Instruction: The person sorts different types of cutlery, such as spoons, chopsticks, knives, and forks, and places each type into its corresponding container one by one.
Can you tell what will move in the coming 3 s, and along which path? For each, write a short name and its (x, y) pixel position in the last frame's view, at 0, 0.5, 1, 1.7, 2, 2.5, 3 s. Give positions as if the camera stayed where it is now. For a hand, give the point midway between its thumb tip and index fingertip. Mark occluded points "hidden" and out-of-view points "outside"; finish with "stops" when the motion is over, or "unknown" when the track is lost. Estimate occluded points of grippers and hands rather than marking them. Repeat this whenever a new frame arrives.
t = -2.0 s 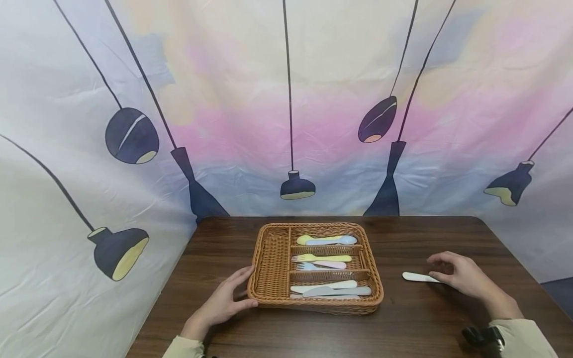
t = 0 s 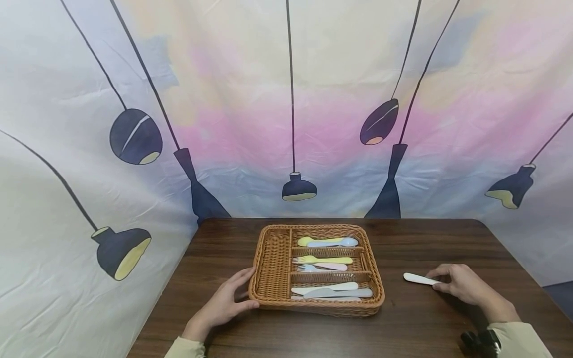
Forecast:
white plastic spoon: (426, 280) (421, 272) (413, 261) (391, 242) (376, 235) (348, 229) (332, 230)
right hand: (425, 286) (419, 277) (411, 264) (389, 244) (374, 238) (344, 230) (328, 231)

